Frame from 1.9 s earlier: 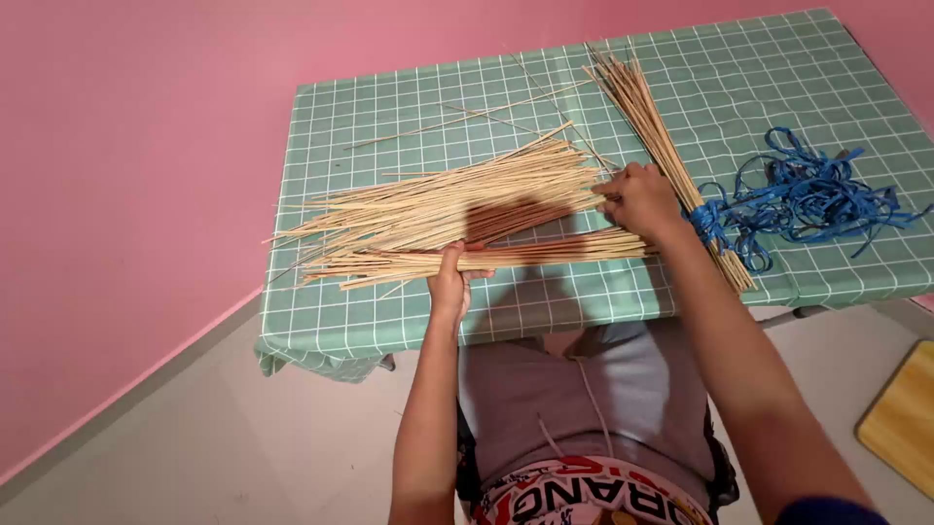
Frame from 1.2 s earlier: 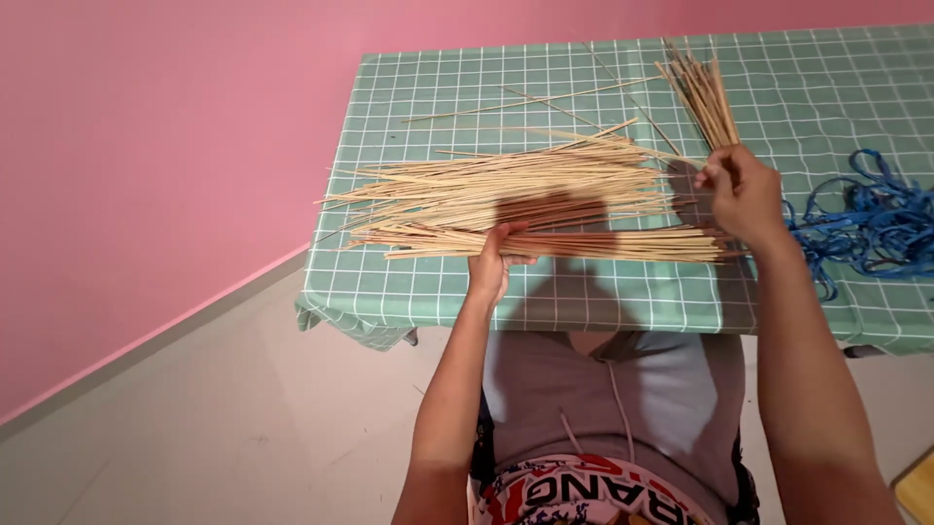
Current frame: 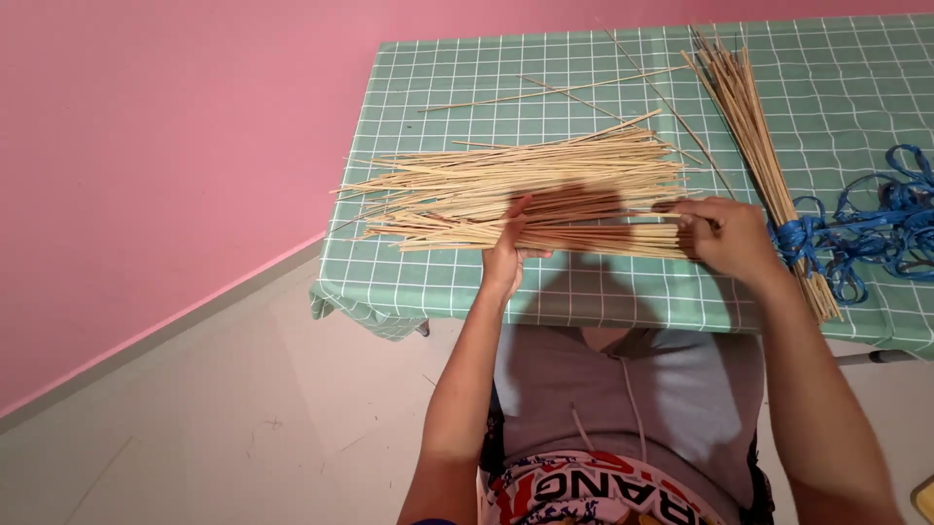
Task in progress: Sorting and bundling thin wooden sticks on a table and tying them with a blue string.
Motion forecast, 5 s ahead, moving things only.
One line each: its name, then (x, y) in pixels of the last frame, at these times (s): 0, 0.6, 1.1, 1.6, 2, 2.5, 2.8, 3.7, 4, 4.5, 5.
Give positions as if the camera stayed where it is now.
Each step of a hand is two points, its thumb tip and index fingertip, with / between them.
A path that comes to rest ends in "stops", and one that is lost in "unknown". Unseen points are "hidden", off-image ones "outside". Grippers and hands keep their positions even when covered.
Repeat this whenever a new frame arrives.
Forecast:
bundle of thin wooden sticks: (552, 238) (552, 238) (550, 236) (551, 237) (550, 237) (543, 228) (546, 222) (541, 236) (537, 242) (535, 226) (534, 226)
left hand: (522, 218)/(530, 197) (519, 213)/(528, 197) (518, 213)/(535, 210) (513, 211)/(531, 218) (516, 208)/(527, 194) (499, 209)/(507, 214) (492, 206)/(506, 217) (521, 220)/(525, 220) (532, 228)/(547, 228) (501, 217)/(516, 217) (499, 213)/(514, 215)
right hand: (703, 224)/(680, 208) (758, 219)/(743, 198) (734, 228)/(716, 211) (754, 212)/(727, 181) (645, 238)/(628, 238) (632, 287)/(628, 293) (659, 284)/(680, 264) (728, 205)/(696, 224) (709, 204)/(685, 228) (678, 189)/(744, 183) (676, 204)/(788, 178)

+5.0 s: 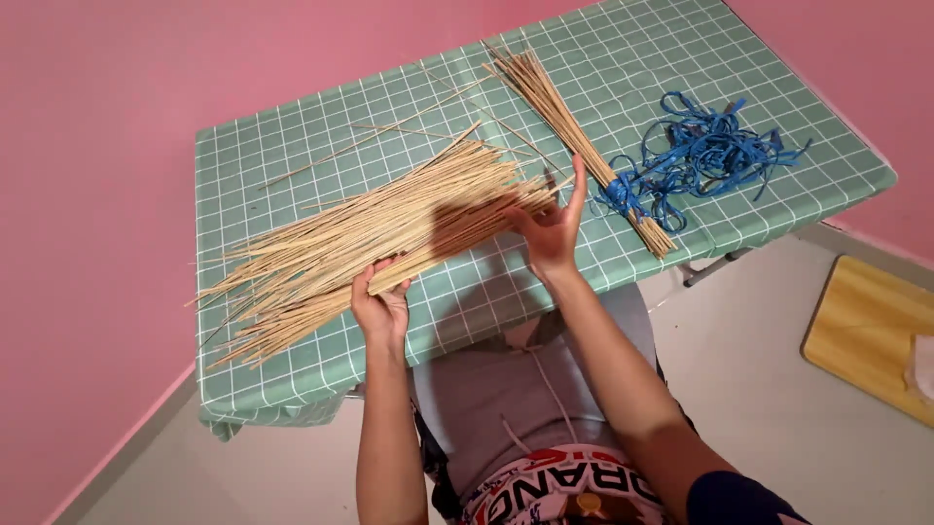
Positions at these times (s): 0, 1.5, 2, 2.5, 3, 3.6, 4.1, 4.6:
bundle of thin wooden sticks: (397, 268) (387, 281) (383, 286) (388, 281) (393, 276) (383, 276) stops
right hand: (507, 210)/(581, 162) (535, 178)/(532, 169) (501, 176)/(494, 168) (527, 159)/(519, 153) (553, 188)/(557, 181) (532, 212)/(532, 212) (532, 197)/(528, 193) (491, 186)/(486, 182)

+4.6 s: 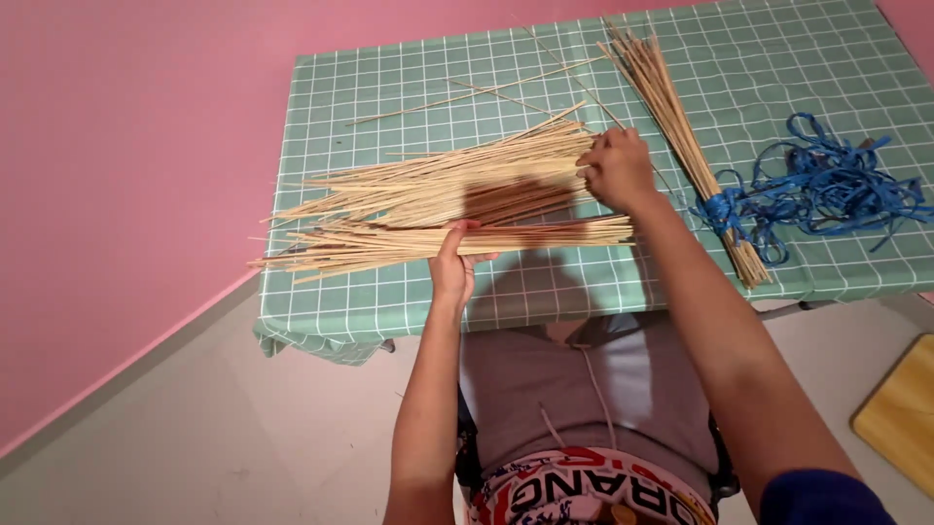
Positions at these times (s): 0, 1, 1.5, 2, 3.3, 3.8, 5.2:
right hand: (586, 170)/(582, 165) (616, 198)/(606, 201) (611, 210)/(603, 209) (611, 207)/(619, 178) (636, 224)/(671, 190) (650, 216)/(658, 189) (625, 167)/(615, 159)

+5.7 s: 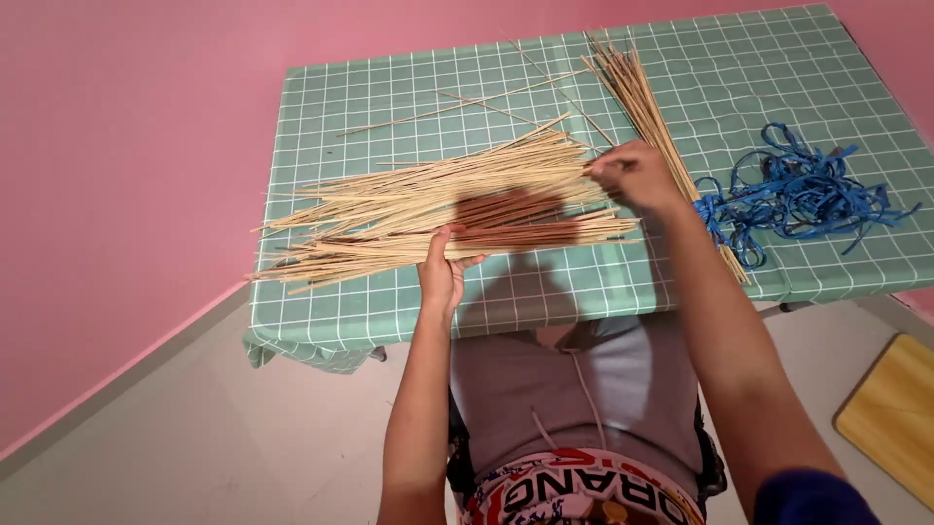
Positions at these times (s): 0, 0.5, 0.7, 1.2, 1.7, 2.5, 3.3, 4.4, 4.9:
thin wooden stick: hidden (578, 179) (565, 198) (596, 174) (513, 219) hidden hidden hidden hidden
left hand: (446, 229)/(453, 224) (449, 226)/(451, 205) (449, 227)/(451, 206) (444, 228)/(453, 206) (452, 224)/(455, 204) (439, 218)/(443, 209) (448, 218)/(448, 213) stops
right hand: (596, 168)/(592, 170) (691, 180)/(702, 183) (669, 194)/(675, 195) (717, 190)/(728, 189) (613, 220)/(612, 212) (641, 201)/(641, 195) (582, 152)/(575, 153) (605, 201)/(621, 193) (621, 204)/(623, 209)

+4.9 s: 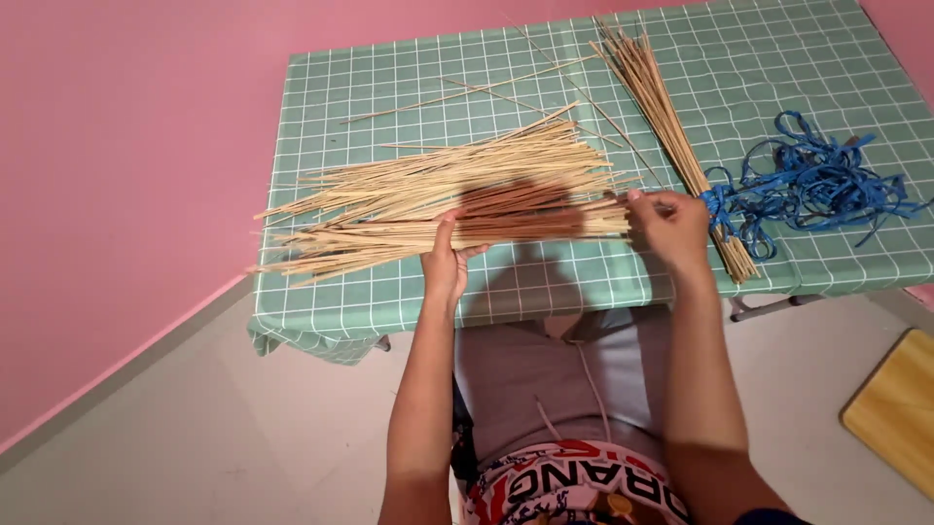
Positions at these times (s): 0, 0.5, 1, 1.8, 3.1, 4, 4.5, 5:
bundle of thin wooden sticks: (452, 233) (449, 238) (455, 236) (458, 235) (455, 235) (461, 228) (475, 229) (489, 232)
left hand: (450, 214)/(457, 209) (455, 218)/(463, 210) (453, 218)/(460, 203) (455, 217)/(461, 209) (454, 218)/(463, 211) (436, 211)/(453, 217) (463, 218)/(473, 221) (469, 225)/(480, 225)
right hand: (631, 197)/(633, 202) (581, 177)/(576, 169) (611, 154)/(606, 151) (605, 205)/(604, 202) (610, 215)/(655, 182) (645, 207)/(676, 194) (620, 158)/(613, 161) (717, 192)/(645, 199)

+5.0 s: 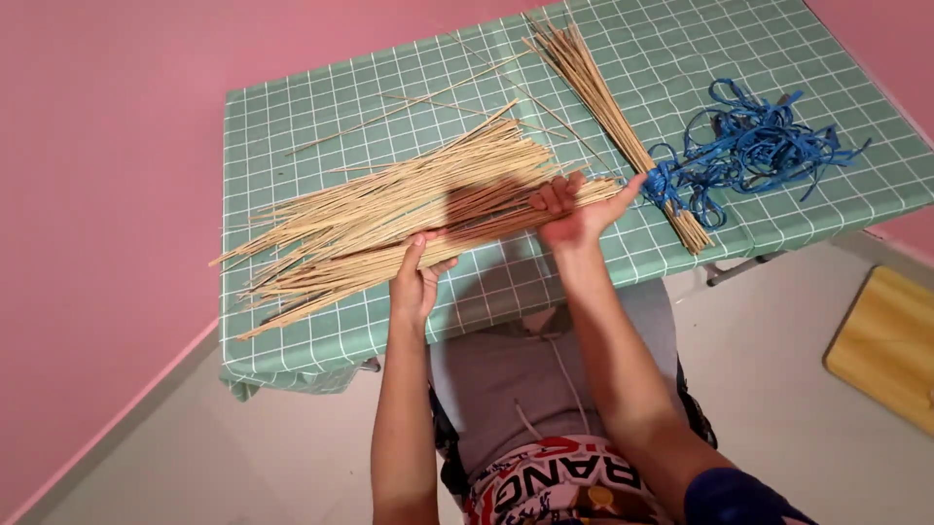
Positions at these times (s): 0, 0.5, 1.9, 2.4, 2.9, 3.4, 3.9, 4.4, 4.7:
bundle of thin wooden sticks: (438, 244) (436, 250) (434, 247) (446, 247) (480, 226) (482, 228) (483, 220) (487, 208) (465, 228)
left hand: (420, 239)/(432, 237) (421, 241)/(431, 240) (414, 237)/(420, 236) (442, 247)/(447, 240) (440, 253)/(442, 253) (425, 244)/(423, 227) (430, 247)/(434, 243) (484, 259)/(465, 251) (453, 215)/(443, 202)
right hand: (647, 174)/(581, 190) (620, 180)/(581, 199) (581, 166)/(569, 198) (600, 164)/(593, 197) (631, 171)/(635, 201) (632, 170)/(635, 197) (640, 171)/(637, 194) (654, 175)/(651, 196) (624, 171)/(624, 199)

